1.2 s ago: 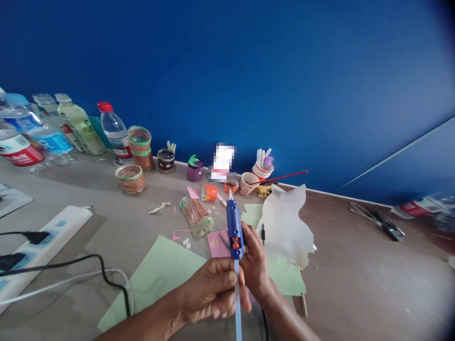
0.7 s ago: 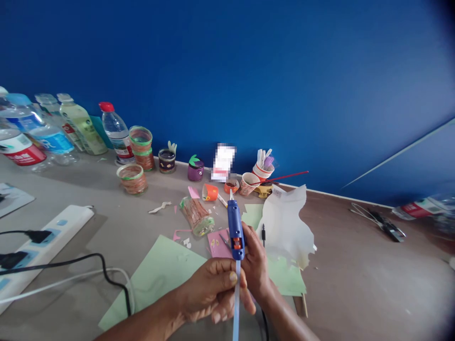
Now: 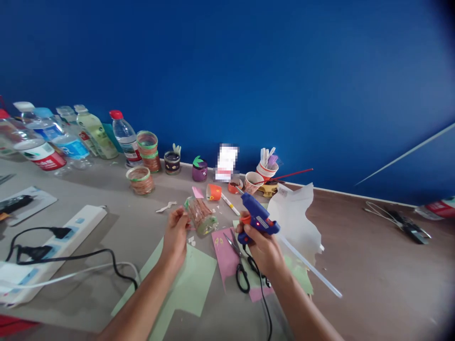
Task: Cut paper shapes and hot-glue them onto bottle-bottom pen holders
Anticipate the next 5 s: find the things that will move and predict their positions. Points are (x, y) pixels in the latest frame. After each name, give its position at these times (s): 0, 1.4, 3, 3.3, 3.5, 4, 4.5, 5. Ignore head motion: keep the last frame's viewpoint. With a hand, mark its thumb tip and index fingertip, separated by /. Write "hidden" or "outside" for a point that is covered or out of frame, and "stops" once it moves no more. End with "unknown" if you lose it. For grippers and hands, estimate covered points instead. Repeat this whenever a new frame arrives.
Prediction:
blue hot glue gun: (259, 217) (253, 216) hidden (260, 232) (258, 232) (248, 234) stops
bottle-bottom pen holder with pink ears: (201, 215) (203, 213) (211, 223) (212, 219) (211, 216) (207, 215) stops
left hand: (189, 212)/(184, 211) (198, 212)/(203, 207) (207, 221)/(218, 218) (206, 217)/(214, 216) (204, 216)/(211, 212) (200, 214)/(207, 210) (192, 210)/(206, 208) (195, 212)/(205, 213)
right hand: (244, 224)/(244, 212) (238, 225)/(232, 218) unknown

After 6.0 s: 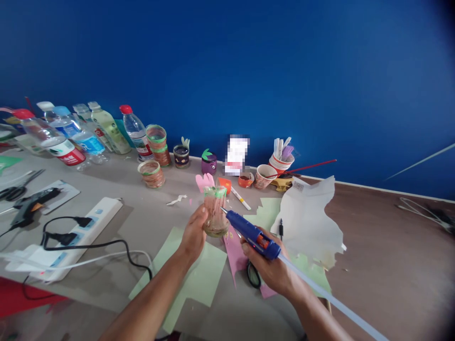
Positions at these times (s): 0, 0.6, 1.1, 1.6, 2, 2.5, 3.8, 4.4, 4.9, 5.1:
blue hot glue gun: (252, 236) (250, 236) (248, 236) (247, 236) (246, 237) (247, 236) (247, 236) (251, 234) (268, 225) (293, 237)
right hand: (245, 243)/(243, 243) (244, 242)/(246, 247) (242, 243)/(247, 249) (242, 242)/(247, 248) (242, 244)/(250, 251) (242, 242)/(251, 250) (242, 242)/(250, 248) (243, 244)/(242, 237) (277, 235)/(261, 228) (295, 251)/(285, 238)

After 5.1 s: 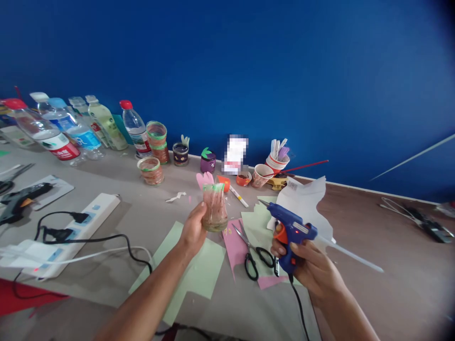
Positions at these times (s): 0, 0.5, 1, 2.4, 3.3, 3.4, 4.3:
blue hot glue gun: (290, 229) (348, 254) (358, 271) (333, 264) (328, 253) stops
bottle-bottom pen holder with pink ears: (214, 207) (214, 206) (215, 207) (216, 206) (204, 199) (202, 198) (208, 201)
left hand: (207, 201)/(215, 201) (207, 201)/(215, 199) (210, 203)/(216, 199) (210, 203)/(217, 201) (197, 195)/(204, 191) (194, 194)/(202, 191) (200, 198)/(208, 196)
right hand: (292, 242)/(282, 231) (335, 263)/(323, 242) (331, 281)/(370, 269) (341, 280)/(349, 260) (249, 202)/(244, 200) (245, 199)/(243, 197) (295, 244)/(279, 243)

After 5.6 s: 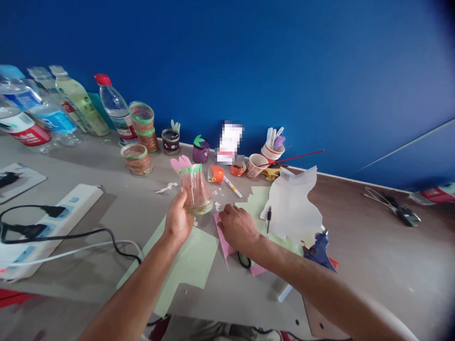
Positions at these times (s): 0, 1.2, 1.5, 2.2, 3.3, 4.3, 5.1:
bottle-bottom pen holder with pink ears: (196, 189) (205, 196) (207, 199) (209, 199) stops
left hand: (187, 186)/(196, 183) (198, 191)/(207, 188) (201, 193)/(207, 190) (203, 194)/(211, 191) (206, 194)/(215, 193) (206, 195)/(214, 196) (207, 196)/(212, 199)
right hand: (222, 222)/(222, 221) (236, 200)/(234, 208) (224, 189)/(219, 197) (229, 190)/(226, 200) (225, 195)/(221, 199) (220, 195)/(213, 199) (219, 194)/(211, 197)

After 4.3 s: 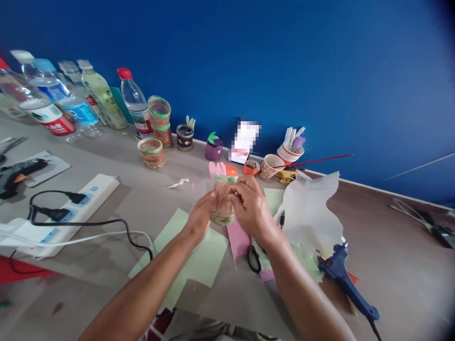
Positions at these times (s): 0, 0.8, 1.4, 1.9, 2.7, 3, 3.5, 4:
left hand: (220, 193)/(227, 194) (221, 194)/(225, 198) (222, 194)/(227, 196) (215, 190)/(222, 192) (213, 188)/(222, 188) (212, 188)/(223, 185) stops
right hand: (235, 194)/(227, 198) (234, 193)/(225, 196) (232, 193)/(230, 195) (240, 190)/(226, 187) (259, 178)/(254, 167) (265, 184)/(253, 180) (241, 221)/(235, 221) (309, 264)/(302, 249)

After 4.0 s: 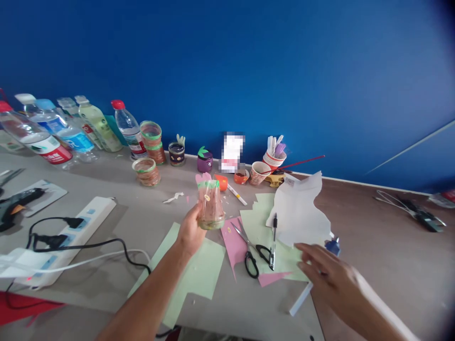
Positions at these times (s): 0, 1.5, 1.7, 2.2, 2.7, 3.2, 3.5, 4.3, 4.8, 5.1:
blue hot glue gun: (333, 247) (368, 255) (307, 233) (259, 224) stops
bottle-bottom pen holder with pink ears: (210, 205) (218, 206) (214, 204) (217, 205) (219, 206) stops
left hand: (202, 199)/(212, 195) (215, 213)/(223, 200) (211, 208)/(220, 199) (214, 209)/(220, 198) (216, 209)/(223, 201) stops
right hand: (301, 263)/(294, 249) (342, 267)/(316, 245) (287, 245)/(278, 231) (246, 237)/(243, 232) (248, 235)/(247, 235) (247, 235)/(246, 237) (247, 233)/(248, 239) (247, 232)/(248, 243) stops

